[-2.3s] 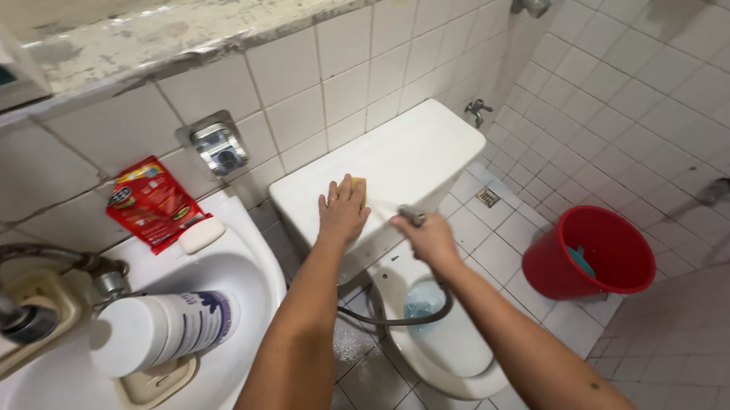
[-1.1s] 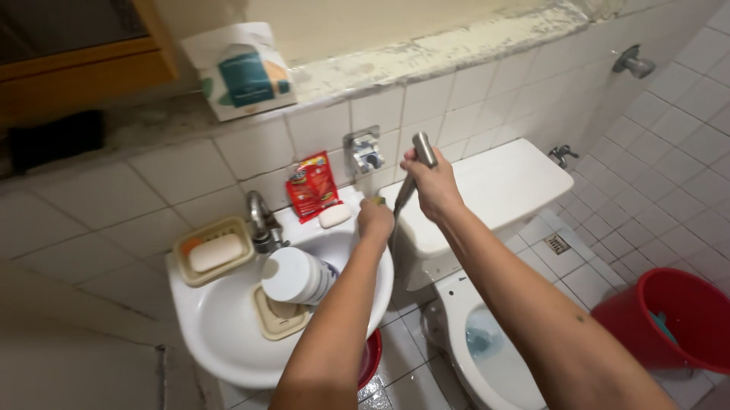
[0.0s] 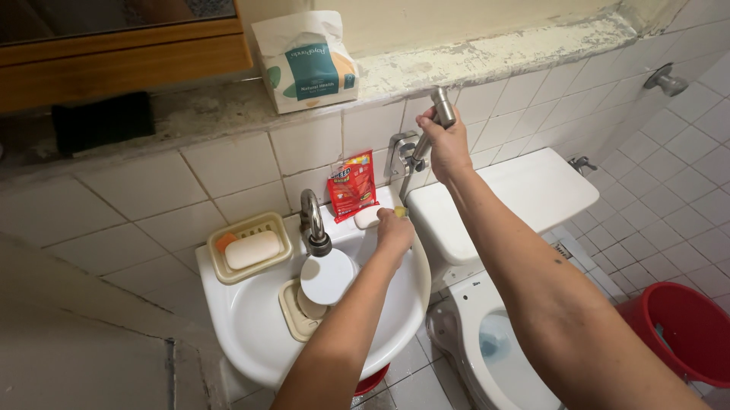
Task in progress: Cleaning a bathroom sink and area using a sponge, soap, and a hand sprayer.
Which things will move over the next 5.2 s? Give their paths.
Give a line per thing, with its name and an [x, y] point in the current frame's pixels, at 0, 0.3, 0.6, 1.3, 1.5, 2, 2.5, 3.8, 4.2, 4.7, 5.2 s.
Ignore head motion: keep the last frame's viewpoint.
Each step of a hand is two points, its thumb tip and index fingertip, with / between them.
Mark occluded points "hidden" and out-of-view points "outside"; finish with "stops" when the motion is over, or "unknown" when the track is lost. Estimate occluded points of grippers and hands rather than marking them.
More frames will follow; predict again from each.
yellow and green sponge: [399, 212] [399, 212] [403, 210] [406, 225] [408, 231] [390, 267] [378, 300] stops
metal hand sprayer: [437, 117] [439, 123] [438, 131] [437, 140] stops
white canister with purple label: [327, 279] [327, 279] [327, 279] [327, 279] [327, 279] [330, 283] [338, 290] [478, 211] [523, 195] [544, 160] [548, 142]
left hand: [404, 219]/[393, 213] [402, 220]/[393, 213] [407, 218]/[396, 212] [405, 203]/[409, 205] [394, 213]/[399, 211] [373, 282]/[369, 244] [315, 315]/[354, 252] [504, 228]/[493, 182] [563, 192]/[542, 157] [584, 161]/[570, 124] [563, 141]/[588, 111]
right hand: [420, 121]/[429, 114] [424, 128]/[432, 119] [420, 134]/[427, 128] [409, 203]/[407, 206] [405, 222]/[405, 222] [393, 260]/[395, 242] [382, 290]/[380, 265] [467, 250]/[464, 216] [512, 217]/[537, 190] [539, 177]/[563, 160] [550, 152]/[573, 136]

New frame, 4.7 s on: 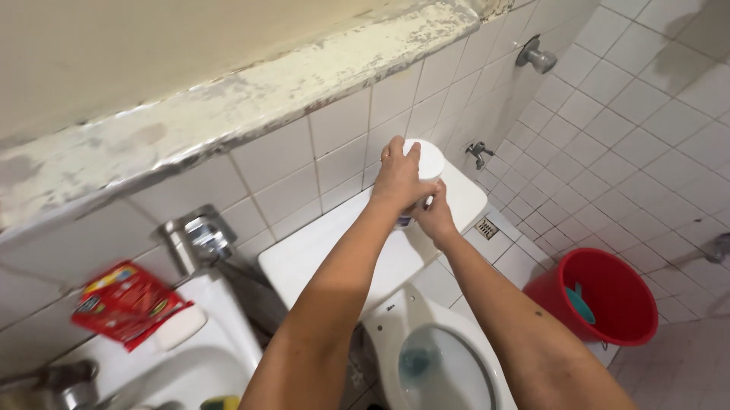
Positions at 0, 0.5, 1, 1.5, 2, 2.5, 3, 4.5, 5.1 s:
white canister with purple label: [419, 177] [427, 147] [433, 143] [426, 145] stops
cream soap dish with white and orange soap: outside outside outside outside outside outside outside outside [318, 290]
left hand: [436, 191]/[416, 146] [420, 162]/[437, 124] [419, 158]/[427, 121] [346, 248]/[350, 219] [237, 360]/[230, 324] outside outside outside [295, 312]/[295, 326]
right hand: [403, 209]/[428, 181] [415, 172]/[440, 147] [416, 183]/[429, 186] [347, 237]/[347, 244] [229, 347]/[238, 356] outside outside/[64, 381] [210, 394]/[216, 395] [354, 271]/[350, 271]

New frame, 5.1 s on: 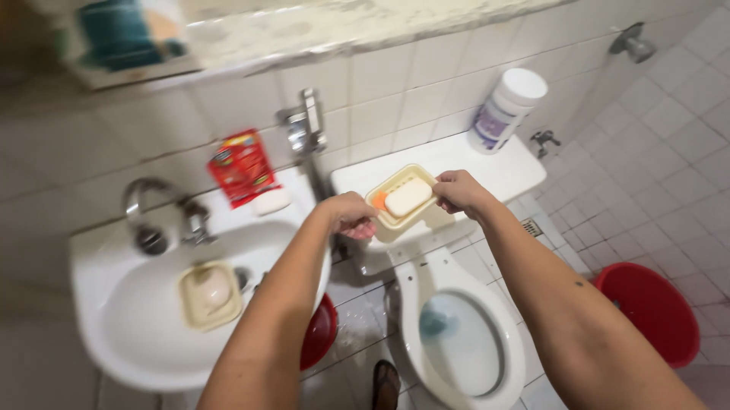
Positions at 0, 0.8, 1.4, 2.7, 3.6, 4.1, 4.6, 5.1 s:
cream soap dish with white and orange soap: [403, 197] [455, 150] [458, 143] stops
cream soap dish with oval soap: [210, 294] [210, 294] [210, 294] [228, 276] [233, 287] [272, 277] [367, 224] [413, 180]
left hand: [376, 213]/[373, 225] [431, 157]/[424, 155] [429, 168]/[428, 174] [222, 280]/[218, 278] [227, 290]/[214, 280] [275, 279]/[265, 275] [358, 222]/[356, 225] [392, 168]/[391, 165]
right hand: [435, 191]/[429, 192] [474, 161]/[470, 156] [446, 169]/[449, 174] [247, 288]/[250, 290] [256, 286]/[262, 288] [305, 272]/[311, 270] [387, 232]/[384, 231] [418, 195]/[419, 197]

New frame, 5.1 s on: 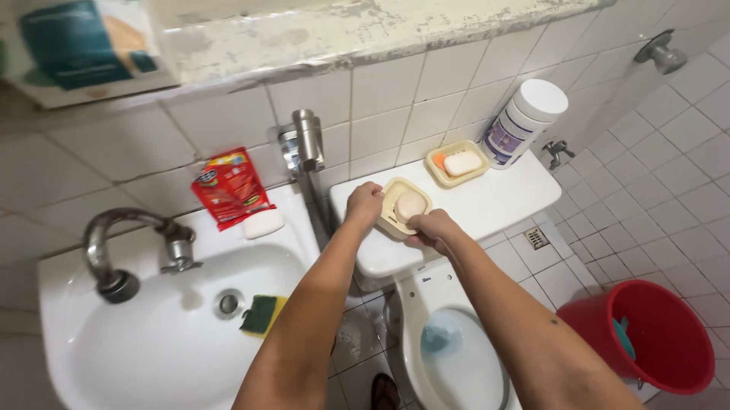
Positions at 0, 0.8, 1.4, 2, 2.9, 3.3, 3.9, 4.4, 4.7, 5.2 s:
yellow and green sponge: [263, 315] [263, 315] [263, 315] [263, 315] [263, 315] [263, 315] [265, 321] [259, 349] [186, 330] [101, 363]
cream soap dish with oval soap: [403, 208] [403, 181] stops
red detergent packet: [233, 188] [233, 188] [233, 188] [231, 192] [229, 190] [243, 208] [274, 220] [271, 282] [253, 301] [200, 312]
left hand: [380, 194]/[380, 190] [380, 195]/[376, 184] [293, 195]/[291, 207] [237, 226]/[197, 212] [225, 212]/[218, 213] [239, 244]/[241, 247] [276, 322]/[259, 291] [266, 354]/[275, 322] [206, 328]/[195, 309] [124, 348]/[119, 327]
right hand: [409, 224]/[410, 225] [402, 204]/[423, 205] [311, 208]/[316, 212] [267, 230]/[280, 200] [253, 219]/[262, 218] [264, 228]/[267, 228] [293, 240]/[296, 240] [296, 283]/[299, 280] [278, 293]/[282, 293] [228, 302]/[232, 303]

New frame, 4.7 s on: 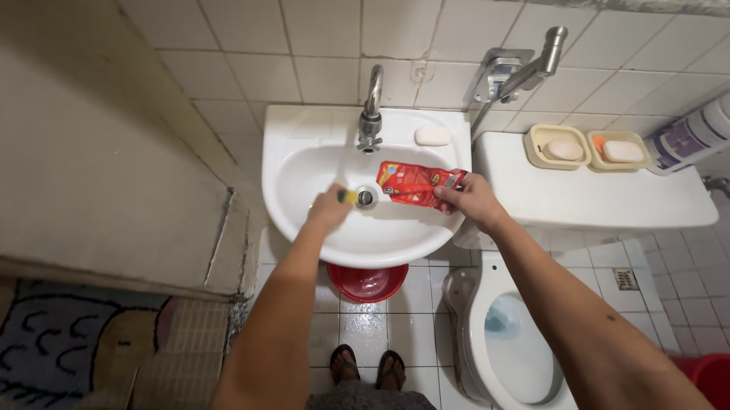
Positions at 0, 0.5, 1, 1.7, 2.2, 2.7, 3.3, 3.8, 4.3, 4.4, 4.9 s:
yellow and green sponge: [346, 196] [309, 181] [248, 149] [228, 126] [260, 162] [236, 116] [232, 59] [241, 10] [250, 20] [253, 19] [259, 10]
red detergent packet: [420, 186] [385, 175] [316, 136] [317, 114] [309, 128] [287, 105] [283, 33] outside outside [308, 4] outside
left hand: [349, 205]/[342, 190] [313, 185]/[305, 173] [249, 151]/[242, 135] [231, 132]/[232, 120] [267, 145]/[274, 146] [258, 112]/[255, 99] [257, 26]/[253, 35] outside outside outside outside
right hand: [437, 189]/[437, 192] [404, 178]/[404, 181] [332, 147]/[333, 149] [325, 136]/[324, 137] [311, 150]/[311, 146] [297, 136]/[305, 133] [304, 48]/[303, 56] outside outside outside [311, 1]/outside

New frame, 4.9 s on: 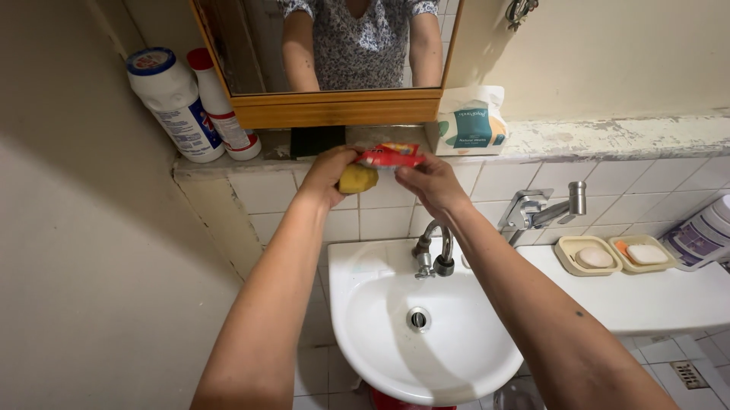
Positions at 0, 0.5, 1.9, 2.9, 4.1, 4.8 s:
yellow and green sponge: [357, 179] [351, 172] [390, 198] [512, 233] [468, 274] [397, 263]
metal hand sprayer: [568, 205] [568, 205] [568, 205] [565, 183] [538, 282] [448, 295]
red detergent packet: [390, 156] [386, 138] [391, 127] [391, 127] hidden hidden
left hand: [357, 153]/[366, 148] [366, 144]/[360, 150] [393, 201]/[391, 188] [511, 216]/[499, 211] [467, 260]/[459, 256] [392, 272]/[391, 253]
right hand: [402, 169]/[400, 157] [395, 144]/[401, 137] [415, 168]/[422, 171] [548, 202]/[547, 182] [525, 292]/[514, 294] [439, 308]/[436, 313]

